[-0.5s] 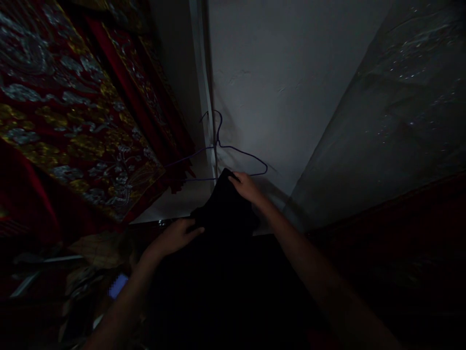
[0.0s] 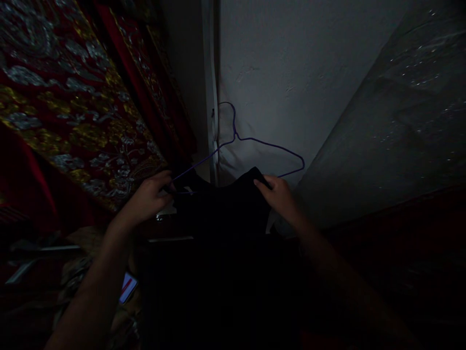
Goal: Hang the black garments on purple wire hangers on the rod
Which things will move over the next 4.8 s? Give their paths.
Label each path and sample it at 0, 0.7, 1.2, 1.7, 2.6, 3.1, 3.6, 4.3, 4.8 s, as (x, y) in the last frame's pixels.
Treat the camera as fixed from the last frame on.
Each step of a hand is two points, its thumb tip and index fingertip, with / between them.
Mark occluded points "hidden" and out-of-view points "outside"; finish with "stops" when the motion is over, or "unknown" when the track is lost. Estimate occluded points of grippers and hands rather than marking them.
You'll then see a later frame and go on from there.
black dress: (222, 262) (216, 262) (238, 250) (232, 244) (203, 268) (219, 228) (227, 245) (221, 243) (223, 241)
purple wire hanger: (237, 149) (226, 156) (219, 150) (220, 150) (162, 203) (213, 127) (213, 146) stops
left hand: (172, 194)/(174, 194) (190, 163)/(195, 155) (188, 160)/(191, 159) (180, 165)/(183, 163) (167, 208)/(167, 213) (205, 205)/(211, 188) (215, 233)/(212, 225) (218, 241)/(215, 223) (225, 238)/(224, 229)
right hand: (254, 180)/(257, 190) (237, 203)/(230, 202) unknown

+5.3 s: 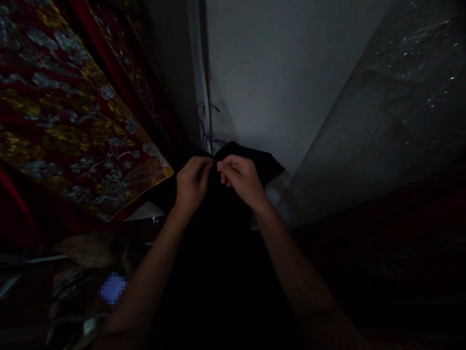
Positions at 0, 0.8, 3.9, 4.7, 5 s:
black dress: (218, 243) (209, 246) (235, 256) (216, 228) (216, 236)
purple wire hanger: (207, 144) (207, 144) (198, 178) (239, 128) (212, 139)
left hand: (212, 166)/(216, 165) (161, 192)/(163, 193) (187, 172)/(192, 177) unknown
right hand: (218, 163)/(221, 172) (219, 206)/(221, 215) unknown

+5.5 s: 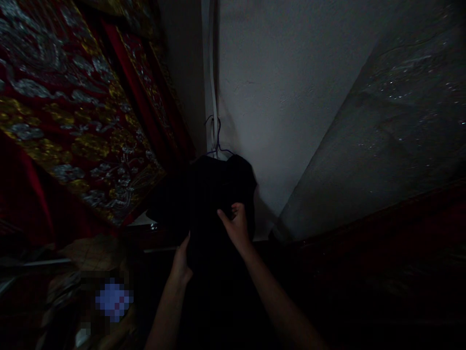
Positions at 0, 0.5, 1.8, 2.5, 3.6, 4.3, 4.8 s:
black dress: (215, 248) (218, 252) (222, 246) (215, 251) (221, 260) (221, 263) (241, 255)
purple wire hanger: (218, 152) (218, 152) (218, 152) (218, 152) (218, 152) (227, 157) (219, 158)
left hand: (193, 232)/(200, 234) (210, 244)/(197, 234) (224, 219)/(223, 213) (149, 176)/(154, 184) (208, 246)/(212, 244) (186, 170)/(191, 159) (192, 169)/(193, 166)
right hand: (222, 208)/(231, 205) (222, 232)/(230, 250) (222, 159)/(220, 171) (218, 209)/(218, 219) (232, 178)/(229, 182) (250, 192)/(243, 189) unknown

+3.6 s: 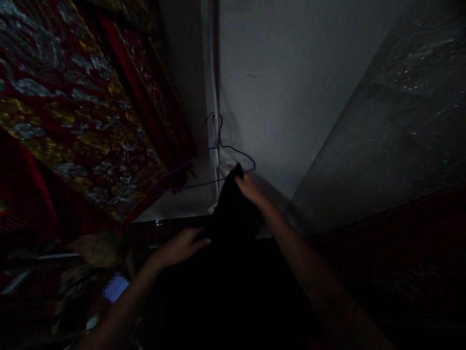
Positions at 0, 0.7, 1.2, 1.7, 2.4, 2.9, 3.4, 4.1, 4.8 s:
black dress: (222, 258) (221, 261) (241, 253) (238, 247) (213, 280) (207, 242) (223, 233) (227, 245) (228, 245)
purple wire hanger: (218, 154) (227, 155) (220, 155) (223, 153) (181, 220) (173, 159) (190, 153) (214, 152) (214, 152)
left hand: (209, 244)/(213, 242) (187, 168)/(191, 157) (193, 167)/(194, 165) (186, 171)/(187, 171) (189, 224)/(196, 222) (167, 158)/(160, 141) (179, 186)/(176, 178) (208, 207)/(209, 207) (214, 239)/(213, 236)
right hand: (233, 176)/(230, 180) (251, 191)/(244, 187) unknown

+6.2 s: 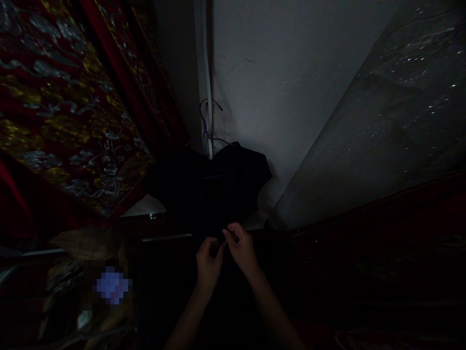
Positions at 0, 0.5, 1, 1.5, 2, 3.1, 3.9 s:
black dress: (217, 238) (215, 237) (214, 237) (214, 238) (213, 235) (200, 240) (219, 244)
left hand: (222, 244)/(220, 244) (219, 246)/(219, 252) (217, 247)/(217, 254) (216, 250)/(216, 254) (212, 240)/(208, 250) (154, 189)/(164, 193) (206, 225)/(208, 225)
right hand: (224, 230)/(225, 231) (216, 236)/(219, 242) (213, 234)/(221, 241) (219, 238)/(220, 245) (220, 193)/(222, 200) (215, 211)/(216, 223) (228, 173)/(219, 163)

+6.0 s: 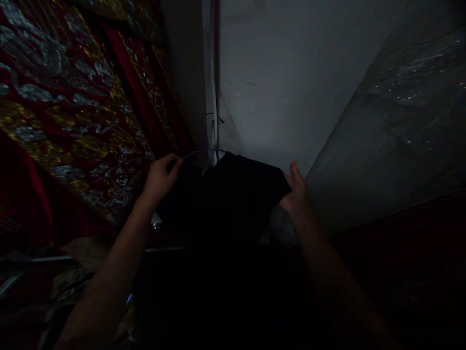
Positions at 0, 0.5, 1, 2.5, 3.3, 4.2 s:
black dress: (222, 248) (204, 275) (213, 240) (210, 245) (208, 249) (216, 248)
purple wire hanger: (211, 153) (187, 193) (241, 149) (220, 155) stops
left hand: (182, 161)/(183, 163) (206, 177)/(211, 183) (166, 184)/(183, 184) (214, 249)/(202, 236) (206, 248)/(204, 245) (217, 243)/(217, 243)
right hand: (290, 158)/(261, 166) (221, 223)/(221, 194) (252, 186)/(265, 160) (206, 239)/(207, 232) (210, 238)/(208, 242) (226, 170)/(224, 180)

